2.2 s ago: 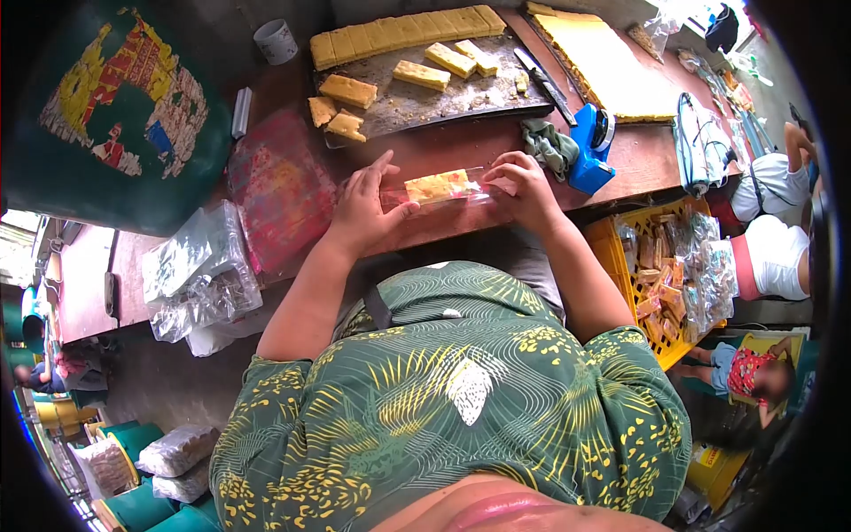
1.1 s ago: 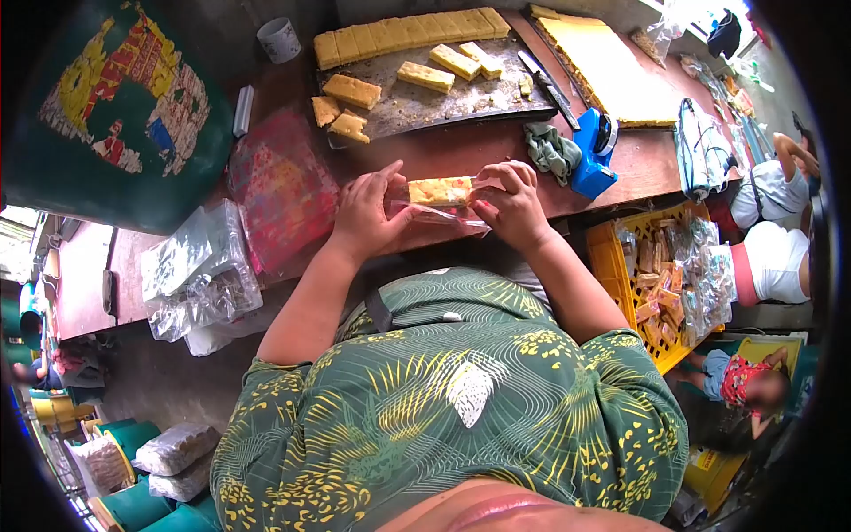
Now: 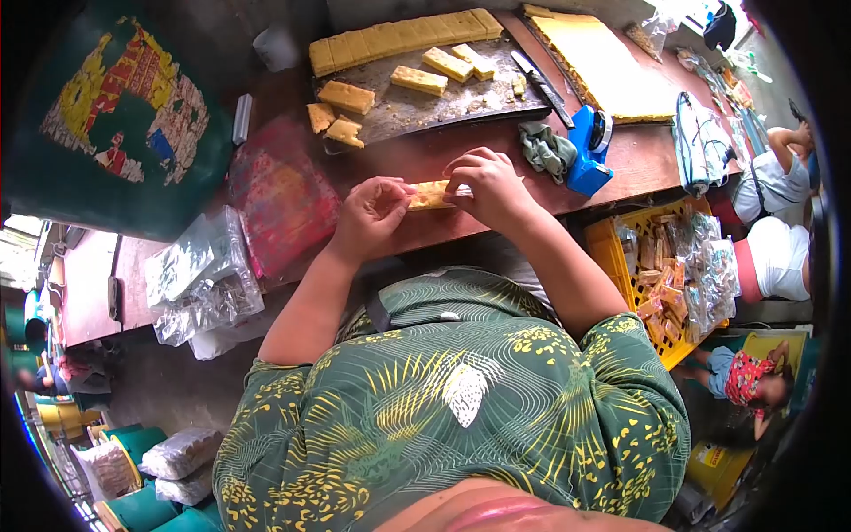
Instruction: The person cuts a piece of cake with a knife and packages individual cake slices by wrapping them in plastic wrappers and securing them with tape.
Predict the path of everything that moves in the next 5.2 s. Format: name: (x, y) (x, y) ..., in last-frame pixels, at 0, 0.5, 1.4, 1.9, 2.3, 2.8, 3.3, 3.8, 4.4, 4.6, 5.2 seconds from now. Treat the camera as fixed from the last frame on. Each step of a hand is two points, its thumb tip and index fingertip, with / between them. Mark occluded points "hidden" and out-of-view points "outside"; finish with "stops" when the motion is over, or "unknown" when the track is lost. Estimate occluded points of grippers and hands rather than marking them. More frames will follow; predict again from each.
yellow cake slice in clear wrapper: (429, 196) (434, 200) (434, 208) (434, 211) (442, 179) (441, 199) stops
clear tape roll with black core: (600, 130) (600, 130) (600, 130) (600, 130) (600, 130) (600, 130) (600, 130) (598, 130) (598, 130) (599, 130) (622, 156)
left hand: (408, 202)/(405, 196) (396, 192)/(395, 182) (391, 211)/(384, 205) (398, 210)/(394, 210) (415, 187)/(418, 172) (450, 233)/(432, 174) stops
right hand: (451, 203)/(449, 186) (467, 185)/(472, 185) (472, 197)/(479, 190) (478, 211)/(473, 208) (457, 221)/(470, 172) (459, 230)/(448, 204) (620, 150)/(616, 134) (605, 114)/(602, 109) (604, 134)/(609, 118) (603, 130)/(606, 124) (606, 191)/(606, 191)

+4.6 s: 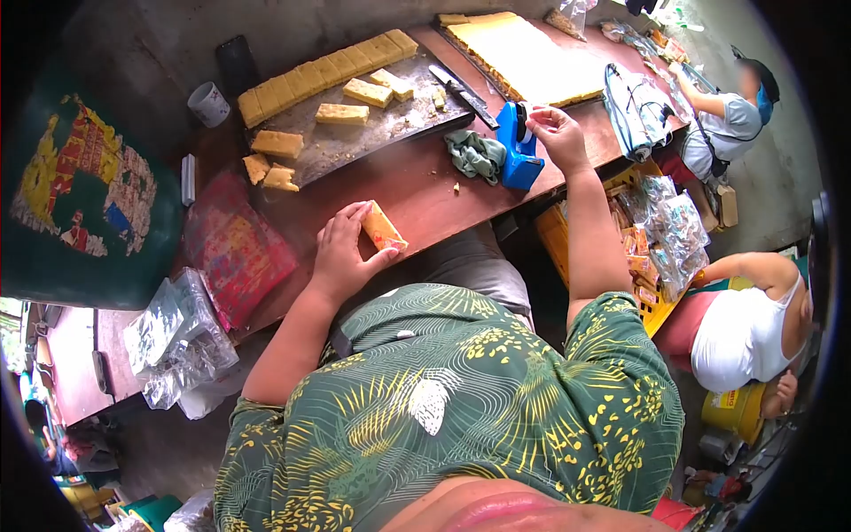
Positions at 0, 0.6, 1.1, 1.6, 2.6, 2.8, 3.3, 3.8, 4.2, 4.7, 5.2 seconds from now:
clear tape roll with black core: (524, 122) (550, 143) (539, 126) (538, 120) (525, 125) stops
right hand: (528, 122)/(530, 115) (540, 181)/(540, 181) (562, 102)/(562, 102) (557, 82)/(558, 79) (545, 170)/(546, 168) (535, 191)/(538, 190) (540, 174)/(537, 191) (528, 179)/(531, 186) (535, 173)/(534, 180) (469, 234)/(474, 230) (387, 230)/(392, 212)

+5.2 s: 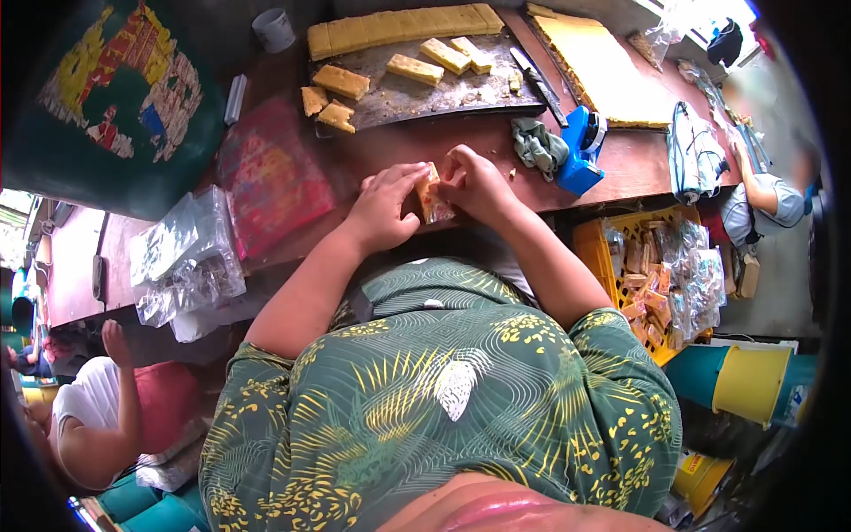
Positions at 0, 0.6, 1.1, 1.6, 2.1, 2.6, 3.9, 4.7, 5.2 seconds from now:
yellow cake slice in clear wrapper: (431, 194) (442, 200) (446, 198) (440, 199) (443, 206) (569, 182) hidden hidden hidden
yellow cake slice: (340, 81) (340, 81) (340, 81) (340, 81) (340, 81) (340, 81) (340, 81) (333, 53) (518, 96)
clear plastic wrapper with red print: hidden hidden hidden hidden hidden hidden (265, 164) (262, 149) (330, 106)
left hand: (413, 217)/(425, 171) (419, 214)/(422, 181) (431, 211)/(419, 182) (438, 218)/(419, 187) (438, 226)/(425, 196) (396, 193)/(387, 177) (285, 168)/(272, 170) (277, 165)/(273, 161) (349, 133)/(346, 123)
right hand: (437, 196)/(446, 179) (516, 192)/(530, 155) (594, 155)/(588, 161) (530, 190)/(532, 200) (451, 203)/(476, 200) (585, 213)/(595, 186) (446, 62)/(453, 53) (346, 67)/(338, 34) (514, 111)/(529, 60)

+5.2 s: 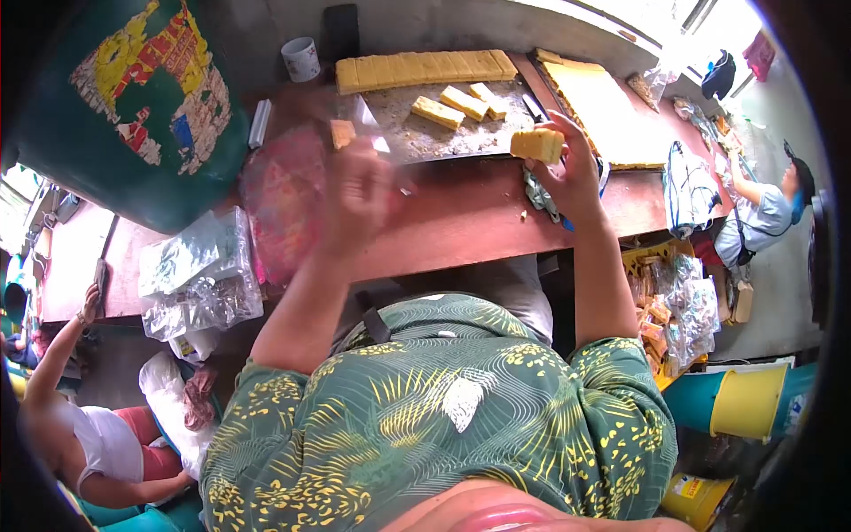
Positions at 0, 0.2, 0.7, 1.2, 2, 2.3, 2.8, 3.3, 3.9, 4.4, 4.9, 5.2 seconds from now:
yellow cake slice: (536, 145) (540, 169) (546, 190) (574, 210) (566, 217) (567, 216) (580, 215) (512, 212) (466, 202) (447, 205) stops
clear plastic wrapper with red print: (372, 144) (427, 219) (506, 249) (506, 249) (506, 249) (506, 249) (506, 249) (449, 240) (450, 228) (449, 218) stops
left hand: (383, 171)/(379, 160) (476, 249)/(464, 223) (566, 251)/(570, 187) (568, 229)/(572, 190) (558, 214)/(559, 207) (555, 197)/(551, 193) (521, 188)/(522, 182) (421, 205)/(414, 191) (423, 230)/(411, 177) (421, 232)/(407, 179) (440, 189)/(430, 144) (433, 172)/(433, 165)
right hand: (531, 159)/(547, 113) (537, 187)/(564, 141) (541, 205)/(576, 172) (555, 221)/(590, 187) (552, 225)/(581, 191) (557, 228)/(586, 194) (575, 227)/(601, 198) (523, 219)/(527, 200) (469, 209)/(476, 184) (452, 220)/(449, 186) (463, 275)/(453, 256) (475, 268)/(472, 261)

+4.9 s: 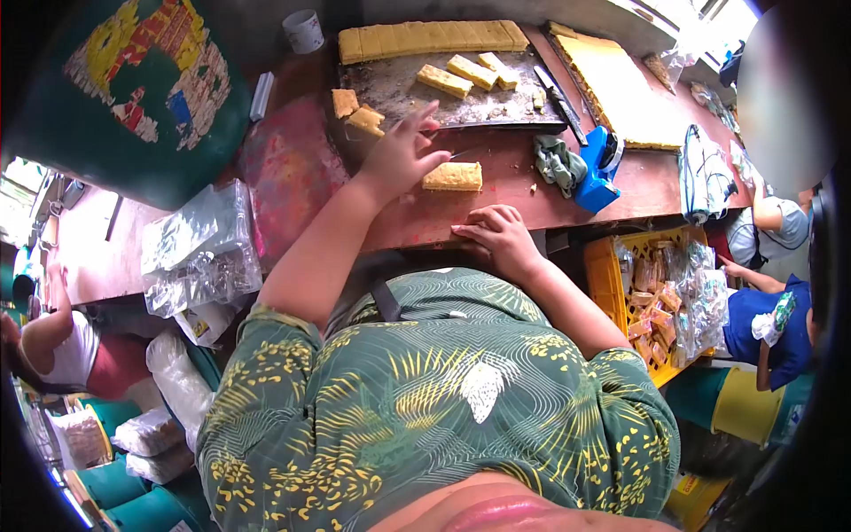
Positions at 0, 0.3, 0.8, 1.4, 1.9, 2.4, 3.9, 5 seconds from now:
yellow cake slice: (452, 177) (452, 177) (460, 183) (456, 188) (454, 192) (455, 197) (469, 202) (472, 206)
clear plastic wrapper with red print: (449, 189) (444, 191) (449, 189) (457, 180) (455, 187) (453, 191) (507, 199) (491, 195)
left hand: (445, 158)/(435, 111) (438, 140)/(438, 133) (451, 183)/(466, 139) (418, 177)/(425, 169) (411, 191)/(405, 188) (414, 210)/(416, 206) (469, 226)/(465, 178) (451, 214)/(457, 185)
right hand: (468, 249)/(458, 228) (481, 242)/(478, 235) (470, 187)/(469, 164) (490, 180)/(486, 180) (489, 191)/(495, 186) (493, 214)/(485, 202) (610, 169)/(603, 180) (548, 170)/(566, 153)

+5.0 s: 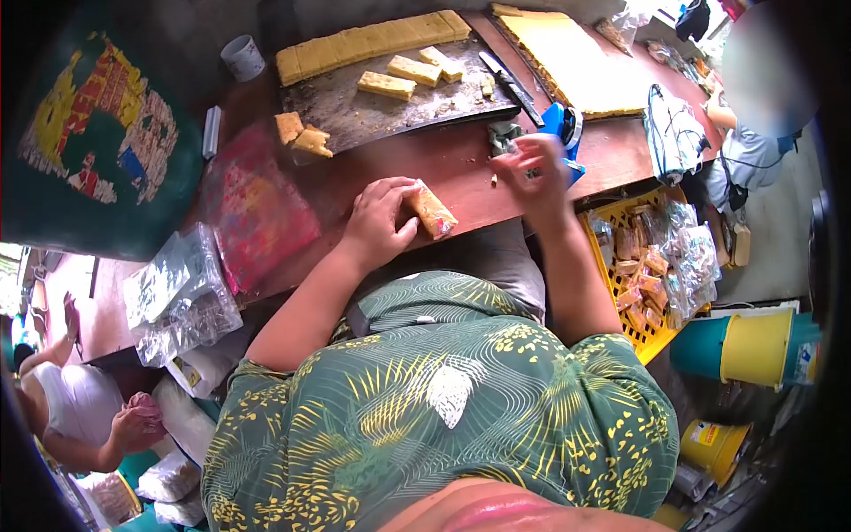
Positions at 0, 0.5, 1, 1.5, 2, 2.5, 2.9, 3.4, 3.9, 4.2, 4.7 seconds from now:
right hand: (502, 161)/(518, 140) (578, 134)/(583, 113) (573, 126)/(579, 124) (576, 100)/(581, 105) (584, 121)/(582, 117) (586, 130)/(582, 114) (574, 135)/(574, 129) (570, 200)/(571, 197) (575, 176)/(572, 188) (567, 179)/(568, 187) (496, 208)/(500, 206)

